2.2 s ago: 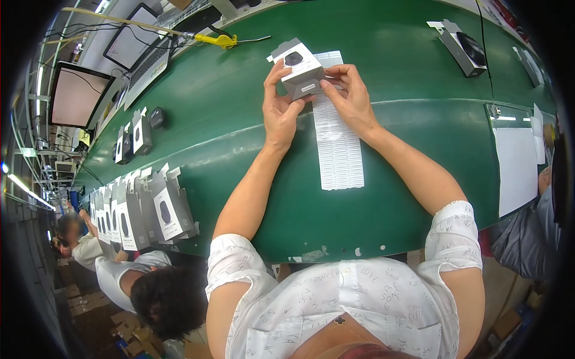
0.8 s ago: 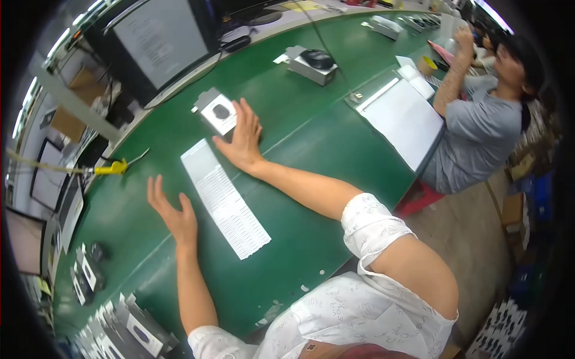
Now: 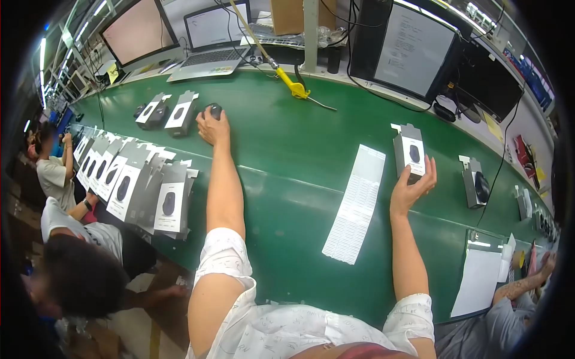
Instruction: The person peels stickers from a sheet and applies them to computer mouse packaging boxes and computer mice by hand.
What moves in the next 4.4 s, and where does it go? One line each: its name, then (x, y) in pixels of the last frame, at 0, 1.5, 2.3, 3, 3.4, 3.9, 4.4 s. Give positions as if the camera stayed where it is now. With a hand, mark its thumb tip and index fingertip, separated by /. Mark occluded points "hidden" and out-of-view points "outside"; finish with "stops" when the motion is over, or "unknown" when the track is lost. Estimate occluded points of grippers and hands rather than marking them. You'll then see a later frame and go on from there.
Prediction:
grey and white mouse box: (410, 153) (426, 166) stops
black computer mouse: (214, 112) (393, 176) (423, 167) hidden hidden (444, 175) (444, 175)
white sticker sheet: (356, 205) (356, 205) (356, 210) (359, 197) (352, 192) (346, 201) (343, 214)
left hand: (223, 112)/(206, 107) (370, 182)/(369, 152) (364, 190)/(349, 174) (362, 183)/(349, 166) (362, 176)/(358, 171) (354, 183)/(354, 180) (353, 184)/(353, 179)
right hand: (408, 167)/(426, 156) (379, 167)/(376, 159) (401, 172)/(409, 160) (381, 149)/(389, 143) (380, 136)/(392, 119) (365, 185)/(369, 174) (361, 186)/(365, 178)

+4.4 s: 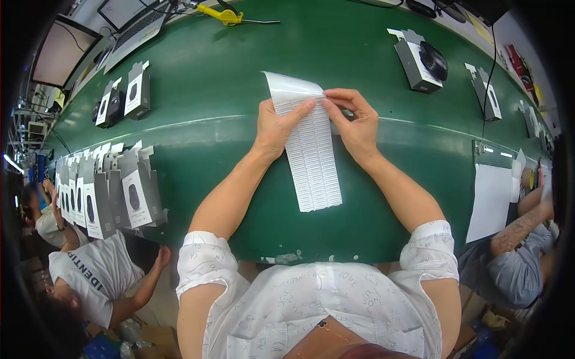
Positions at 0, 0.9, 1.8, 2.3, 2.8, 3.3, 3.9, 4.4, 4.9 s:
grey and white mouse box: (137, 91) (137, 91) (147, 81) (287, 66) (272, 90) stops
small white sticker: hidden (317, 97) (318, 94) (304, 117) (286, 122) stops
left hand: (312, 103)/(313, 97) (294, 97)/(303, 96) (161, 92)/(129, 107) (298, 114)/(256, 69) (278, 131)/(255, 98) (280, 131)/(264, 99) (281, 132)/(264, 99) (281, 133)/(265, 102) (282, 133)/(265, 104)
right hand: (324, 104)/(327, 92) (318, 103)/(323, 96) (325, 100)/(326, 98) (302, 129)/(305, 125) (295, 124)/(297, 119) (297, 126)/(299, 124) (296, 126)/(298, 123) (293, 128)/(297, 123) (297, 125)/(299, 123)

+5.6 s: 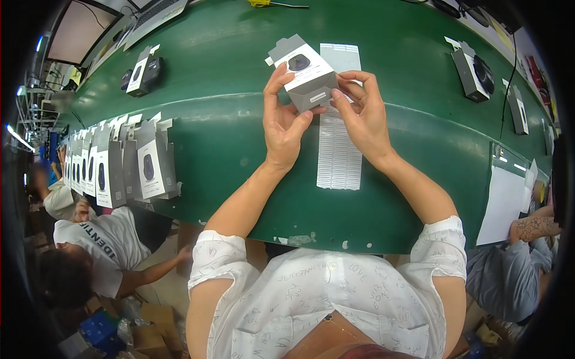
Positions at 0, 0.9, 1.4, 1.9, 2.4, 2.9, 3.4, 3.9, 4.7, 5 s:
white sticker sheet: (340, 121) (340, 121) (340, 121) (340, 121) (340, 121) (340, 121) (340, 121) (340, 121) (331, 95) (335, 102)
grey and white mouse box: (304, 72) (284, 67) (391, 40) (403, 38) (424, 44) stops
black computer mouse: (155, 71) (155, 71) (157, 66) (223, 22) (338, 65) (331, 67) (350, 72) (436, 43) (430, 36) (430, 38)
left hand: (313, 111)/(294, 73) (319, 123)/(325, 86) (155, 66)/(147, 82) (221, 27)/(211, 29) (339, 85)/(319, 60) (338, 86)/(313, 60) (327, 76)/(323, 63) (337, 89)/(312, 79) (316, 66)/(317, 63) (325, 71)/(328, 67)
right hand: (337, 91)/(343, 79) (313, 116)/(339, 65) (379, 65)/(418, 51) (396, 61)/(410, 46) (346, 87)/(353, 53) (344, 82)/(341, 57) (344, 86)/(354, 53) (427, 45)/(436, 36) (409, 46)/(426, 26) (349, 74)/(355, 56)

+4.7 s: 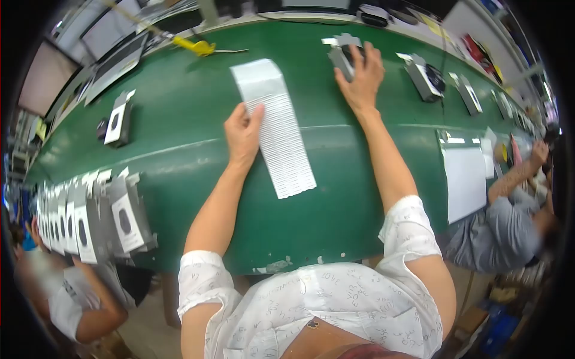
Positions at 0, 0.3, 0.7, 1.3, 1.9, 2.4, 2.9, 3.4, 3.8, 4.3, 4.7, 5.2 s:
white sticker sheet: (277, 130) (281, 135) (284, 139) (287, 145) (283, 145) (281, 156) stops
black computer mouse: (354, 56) (372, 71) stops
grey and white mouse box: (119, 120) (119, 120) (119, 120) (119, 120) (119, 120) (119, 120) (126, 116) (237, 92) (241, 111) (250, 109) stops
small white sticker: hidden hidden hidden hidden hidden (280, 119) (279, 115) (268, 121) (262, 132) stops
left hand: (260, 107)/(261, 103) (268, 109)/(271, 105) (275, 114)/(277, 106) (273, 115)/(276, 108) (277, 116)/(278, 109) (265, 111)/(273, 112) (141, 118)/(104, 142) (250, 110)/(206, 89) (259, 135)/(237, 106) (258, 133)/(243, 101) stops
right hand: (340, 69)/(352, 46) (289, 108)/(292, 91) (287, 112)/(286, 101) (285, 114)/(288, 103) (285, 116)/(288, 111) (283, 122)/(287, 118) (285, 119)/(288, 115) (270, 133)/(270, 129) (271, 133)/(269, 129) (270, 128)/(271, 127) stops

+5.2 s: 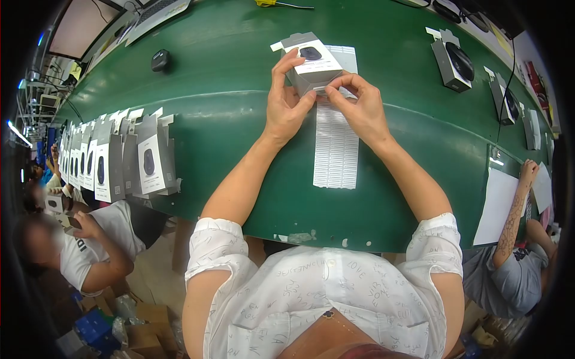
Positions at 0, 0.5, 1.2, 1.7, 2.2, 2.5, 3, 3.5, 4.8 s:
grey and white mouse box: (311, 63) (312, 62) (314, 63) (315, 61) (297, 63) (288, 67) (404, 35) (423, 42) (423, 42)
black computer mouse: (161, 61) (161, 61) (161, 61) (161, 61) (161, 61) (161, 61) (168, 53) (242, 33) (316, 73)
left hand: (314, 93)/(304, 59) (313, 92)/(303, 60) (315, 93)/(305, 60) (312, 97)/(301, 58) (313, 109)/(297, 58) (314, 113)/(310, 64) (177, 41)/(147, 67) (250, 36)/(231, 29) (323, 80)/(308, 62)
right hand: (329, 88)/(331, 88) (329, 90)/(332, 89) (331, 89)/(334, 89) (335, 83)/(344, 77) (327, 86)/(342, 58) (313, 100)/(342, 55) (392, 54)/(431, 54) (393, 57)/(403, 43) (328, 94)/(330, 62)

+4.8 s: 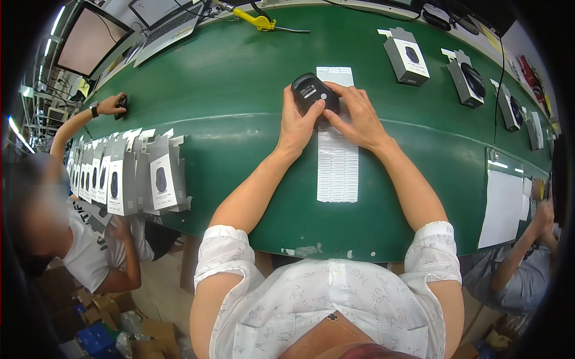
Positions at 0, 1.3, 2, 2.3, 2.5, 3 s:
white sticker sheet: (337, 139) (337, 139) (327, 122) (327, 125) stops
black computer mouse: (314, 95) (422, 54) stops
left hand: (322, 101)/(308, 85) (329, 113)/(315, 103) (316, 97)/(313, 97) (309, 94)/(310, 94) stops
right hand: (328, 113)/(328, 84) (422, 67)/(428, 51) (337, 88)/(343, 70) (334, 91)/(340, 70) stops

